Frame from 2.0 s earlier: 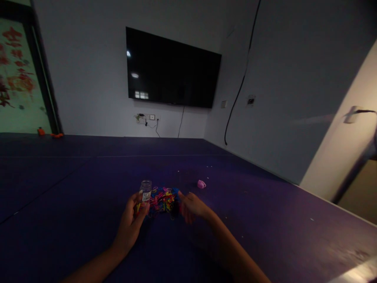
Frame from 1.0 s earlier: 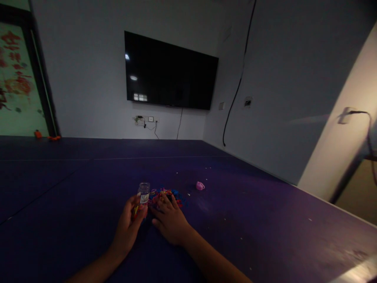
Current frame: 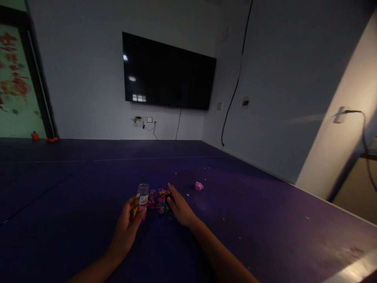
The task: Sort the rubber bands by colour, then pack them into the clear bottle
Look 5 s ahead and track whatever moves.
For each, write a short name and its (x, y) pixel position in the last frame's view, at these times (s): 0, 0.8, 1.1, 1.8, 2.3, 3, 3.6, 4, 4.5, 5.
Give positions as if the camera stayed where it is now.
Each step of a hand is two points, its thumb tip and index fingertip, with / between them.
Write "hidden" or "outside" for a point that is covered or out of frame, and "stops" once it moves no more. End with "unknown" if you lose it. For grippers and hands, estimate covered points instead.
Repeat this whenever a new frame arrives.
clear plastic bottle: (141, 198) (142, 198) (143, 199) (143, 201) (144, 203) stops
left hand: (144, 207)/(140, 198) (144, 206)/(141, 197) (144, 208)/(140, 199) (147, 209)/(144, 197) (147, 208)/(145, 197) (148, 209)/(147, 198) stops
right hand: (168, 200)/(168, 185) (177, 195)/(174, 191) (179, 195)/(175, 192) (160, 201)/(162, 196) (163, 207)/(163, 199) (162, 190)/(158, 188) (153, 191)/(149, 188) (154, 191)/(149, 188) (156, 191)/(150, 190) (159, 189)/(148, 190)

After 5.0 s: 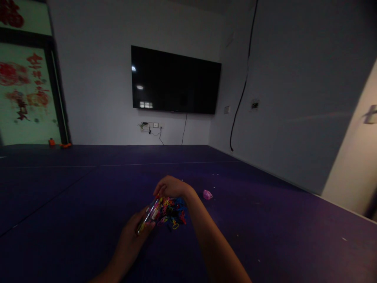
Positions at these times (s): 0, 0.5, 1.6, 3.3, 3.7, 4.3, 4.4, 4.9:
clear plastic bottle: (149, 215) (149, 214) (148, 213) (134, 206) (137, 206) (140, 207) (140, 207) (144, 209)
left hand: (152, 221)/(153, 209) (152, 220)/(151, 207) (151, 218)/(150, 206) (139, 215)/(135, 204) (140, 216)/(135, 205) (142, 217)/(137, 205) (143, 217)/(138, 205) (148, 217)/(144, 206)
right hand: (164, 197)/(153, 199) (159, 200)/(151, 195) (153, 192)/(150, 190) (160, 195)/(159, 186) unknown

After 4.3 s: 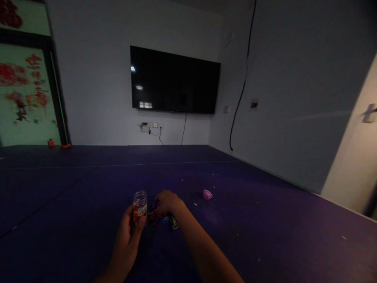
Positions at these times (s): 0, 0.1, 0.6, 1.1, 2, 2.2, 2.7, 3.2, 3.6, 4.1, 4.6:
clear plastic bottle: (140, 207) (140, 207) (144, 209) (148, 214) (147, 213) stops
bunch of pink rubber bands: hidden hidden (159, 201) (161, 188) (154, 191) (154, 192) (155, 194) (154, 197) (154, 198) (153, 201) (150, 206)
left hand: (142, 217)/(137, 205) (143, 217)/(138, 205) (148, 217)/(144, 206) (151, 219)/(148, 210) stops
right hand: (155, 220)/(155, 204) (155, 221)/(156, 203) (162, 208)/(158, 207) (161, 191)/(157, 189) (154, 197)/(151, 193) (155, 197)/(150, 194) (159, 195)/(151, 194) (159, 197)/(152, 193) (158, 196)/(152, 191) (159, 197)/(152, 192) (158, 188)/(150, 185)

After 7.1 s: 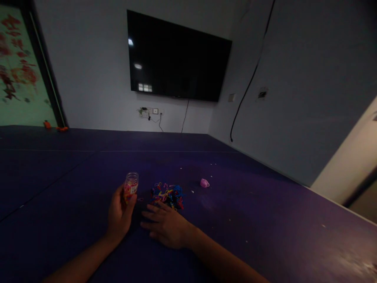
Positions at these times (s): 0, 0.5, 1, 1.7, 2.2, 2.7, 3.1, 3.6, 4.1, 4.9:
clear plastic bottle: (131, 186) (130, 184) (141, 188) (144, 191) (145, 191) (146, 194) (148, 198) stops
left hand: (135, 195)/(127, 185) (135, 191)/(129, 184) (143, 196)/(140, 186) (146, 197)/(143, 187) (146, 198)/(144, 189) (146, 199)/(146, 189) (145, 202)/(148, 192) (146, 204)/(151, 193) stops
right hand: (149, 232)/(139, 221) (135, 218)/(131, 209) (162, 197)/(170, 185) (180, 185)/(177, 188) (175, 186)/(169, 184) (162, 202)/(166, 191) (166, 197)/(164, 195) (162, 194)/(158, 192) (160, 197)/(161, 192) (161, 196)/(162, 189)

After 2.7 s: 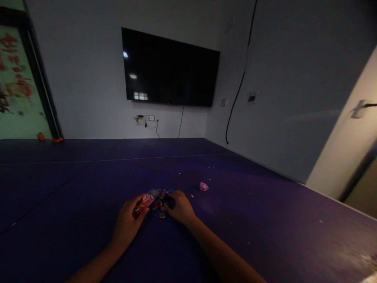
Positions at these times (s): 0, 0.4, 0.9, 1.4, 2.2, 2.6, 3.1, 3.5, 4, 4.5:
clear plastic bottle: (146, 202) (148, 206) (150, 207) (150, 209) (149, 208) (148, 206) (138, 195) (132, 198) (143, 197) (145, 198)
pile of multicoloured rubber bands: (163, 203) (163, 203) (162, 203) (161, 202) (161, 203) (161, 205) (161, 204) (161, 201) (160, 201) (156, 198)
left hand: (147, 207)/(145, 197) (145, 211)/(148, 200) (146, 213)/(151, 201) (146, 215)/(153, 202) (147, 214)/(152, 202) (147, 210)/(149, 200) (140, 200)/(138, 195) (137, 205)/(131, 195) (144, 205)/(140, 193) (146, 207)/(144, 196)
right hand: (163, 209)/(166, 198) (166, 204)/(164, 203) (162, 201)/(158, 200) (161, 205)/(161, 199) (161, 203)/(161, 196) (164, 199)/(161, 192) (167, 201)/(160, 193) (157, 232)/(154, 206) (155, 215)/(160, 191) (152, 202)/(151, 195)

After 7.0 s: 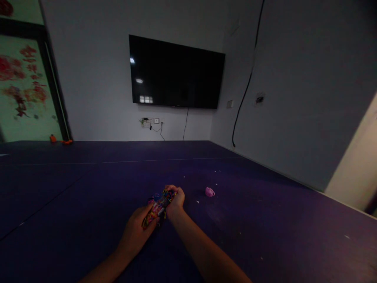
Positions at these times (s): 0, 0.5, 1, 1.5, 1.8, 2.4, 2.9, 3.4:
pile of multicoloured rubber bands: (167, 197) (165, 198) (166, 198) (161, 199) (160, 198) (161, 201) (163, 198) (159, 200)
right hand: (173, 188)/(171, 192) (169, 186)/(167, 183) (173, 187)/(166, 190) (164, 184)/(163, 182) (162, 188)/(162, 180) (160, 192)/(158, 183) (165, 187)/(162, 184) (159, 187)/(158, 181)

